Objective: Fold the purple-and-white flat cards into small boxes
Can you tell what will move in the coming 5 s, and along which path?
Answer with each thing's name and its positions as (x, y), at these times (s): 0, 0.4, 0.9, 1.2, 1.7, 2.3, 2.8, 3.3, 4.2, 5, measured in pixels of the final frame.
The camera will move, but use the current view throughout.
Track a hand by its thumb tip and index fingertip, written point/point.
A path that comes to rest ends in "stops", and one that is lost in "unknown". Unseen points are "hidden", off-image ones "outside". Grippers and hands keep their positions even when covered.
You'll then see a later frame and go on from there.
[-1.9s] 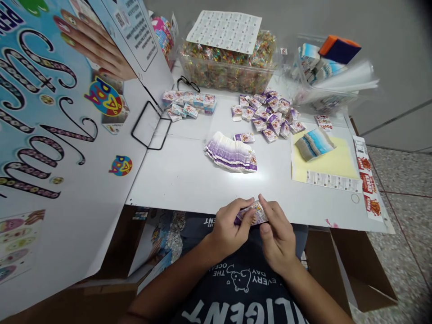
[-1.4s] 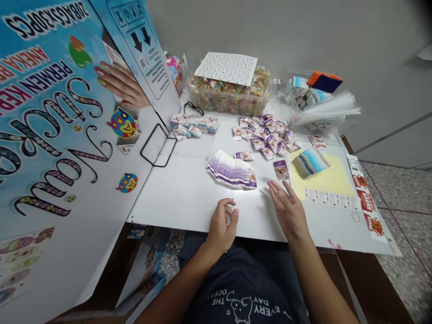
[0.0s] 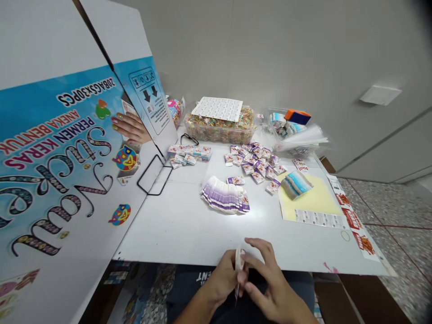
purple-and-white card box: (239, 267) (245, 273) (244, 273) (243, 273) (245, 262) (251, 260) (268, 195) (272, 189) stops
purple-and-white card box: hidden hidden hidden hidden hidden hidden hidden (244, 205) (243, 206) (241, 272)
left hand: (240, 275)/(247, 273) (244, 255)/(249, 260) (243, 255)/(249, 257) (237, 252)/(242, 248) (247, 254)/(251, 245) (246, 255)/(254, 246) (231, 240)/(228, 229) (237, 244)/(240, 241) (241, 242)/(243, 248) (237, 268)/(246, 270)
right hand: (249, 284)/(242, 262) (247, 276)/(236, 273) (247, 277)/(240, 261) (247, 264)/(242, 266) (259, 256)/(252, 254) (259, 256)/(255, 254) (278, 215)/(271, 207) (246, 216)/(246, 196) (247, 211)/(243, 199) (242, 297)/(236, 273)

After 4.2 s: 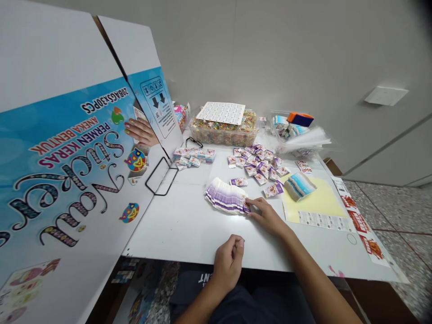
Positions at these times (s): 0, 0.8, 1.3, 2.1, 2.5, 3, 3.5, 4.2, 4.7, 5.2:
purple-and-white card box: (246, 206) (243, 269) (241, 269) (254, 261) (245, 267) (245, 268) (249, 248) (251, 247) (267, 191) hidden
left hand: (243, 240)/(246, 247) (239, 265)/(248, 269) (255, 269)/(255, 269) (255, 252)/(263, 266) (245, 254)/(248, 257) (250, 248)/(253, 252) (255, 246)/(256, 239) (257, 247)/(258, 238) (236, 237)/(231, 230) (243, 245)/(240, 241)
right hand: (250, 211)/(245, 199) (244, 294)/(238, 270) (249, 285)/(244, 269) (253, 271)/(244, 272) (250, 270)/(243, 256) (252, 255)/(251, 260) (263, 244)/(257, 234) (265, 238)/(258, 234) (275, 203)/(266, 198) (246, 213)/(243, 204)

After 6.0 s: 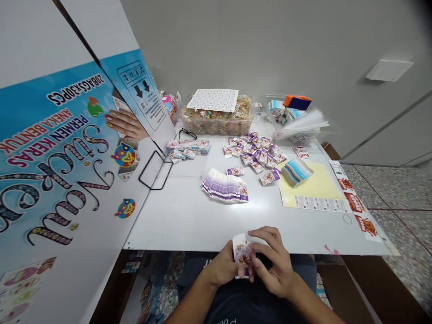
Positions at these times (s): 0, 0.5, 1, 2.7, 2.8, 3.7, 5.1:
purple-and-white card box: (242, 257) (247, 257) (246, 268) (237, 254) (235, 252) (239, 244) (247, 261)
left hand: (243, 271)/(251, 258) (247, 246)/(261, 254) (265, 281)/(258, 268) (248, 245)/(241, 253) (243, 238)/(245, 247) (241, 237)/(246, 233) (246, 245)/(252, 247)
right hand: (256, 260)/(249, 248) (256, 258)/(249, 253) (259, 281)/(256, 274) unknown

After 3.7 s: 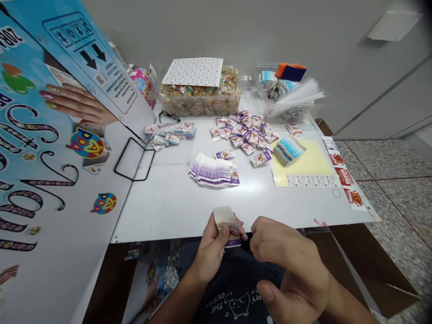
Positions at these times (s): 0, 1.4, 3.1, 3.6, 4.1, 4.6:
purple-and-white card box: (228, 229) (236, 245) hidden hidden (235, 208) (227, 149)
left hand: (228, 223)/(234, 218) (235, 229)/(241, 231) unknown
right hand: (263, 290)/(250, 276) (243, 245)/(235, 240) unknown

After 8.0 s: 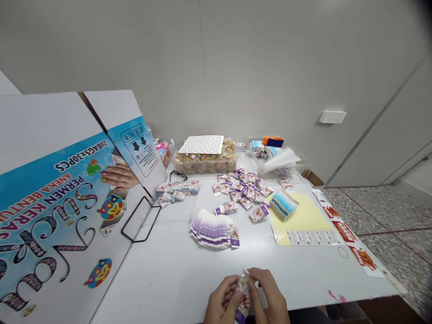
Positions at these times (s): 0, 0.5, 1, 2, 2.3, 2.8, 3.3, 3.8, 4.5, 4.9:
purple-and-white card box: (242, 296) (235, 297) (230, 295) (231, 208) stops
purple-and-white card box: (234, 237) (234, 237) (234, 237) (231, 234) (232, 266) (243, 319) outside (243, 318) (246, 297) (246, 299)
left hand: (245, 289)/(247, 282) (233, 291)/(237, 281) (227, 286)/(227, 281) (229, 282)/(230, 277) (220, 274)/(229, 277) (241, 296)/(254, 294) (242, 292)/(259, 293) (241, 294)/(252, 315) (251, 290)/(255, 294) (250, 294)/(255, 292)
right hand: (251, 287)/(249, 273) (244, 285)/(242, 285) (234, 290)/(231, 279) (239, 237)/(234, 232) (247, 278)/(237, 266) outside/(242, 297) outside outside/(248, 301) (259, 294)/(252, 283) (256, 285)/(254, 288)

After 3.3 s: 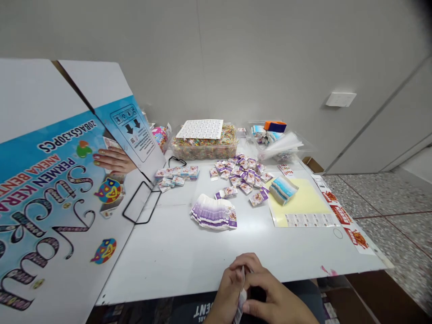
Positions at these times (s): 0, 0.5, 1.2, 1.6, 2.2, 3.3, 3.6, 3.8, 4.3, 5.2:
purple-and-white card box: (241, 297) (241, 289) (243, 272) (244, 273) (230, 224) (233, 188) (232, 191) stops
purple-and-white card box: hidden hidden hidden hidden hidden (233, 217) (233, 219) (231, 219) (211, 280) (233, 292)
left hand: (240, 267)/(256, 268) (239, 269)/(249, 286) (249, 266)/(252, 269) (247, 269)/(252, 267) (225, 254)/(227, 249) (233, 255)/(236, 262) (234, 256)/(237, 262) (234, 256)/(237, 263) (215, 268)/(227, 275) (231, 295)/(245, 293)
right hand: (242, 308)/(238, 304) (252, 295)/(246, 275) (256, 269)/(250, 260) (254, 261)/(251, 263) (254, 238)/(251, 222) (234, 201)/(233, 187) (231, 234)/(230, 210) (233, 225)/(227, 218) (232, 309)/(213, 305) (237, 313)/(233, 295)

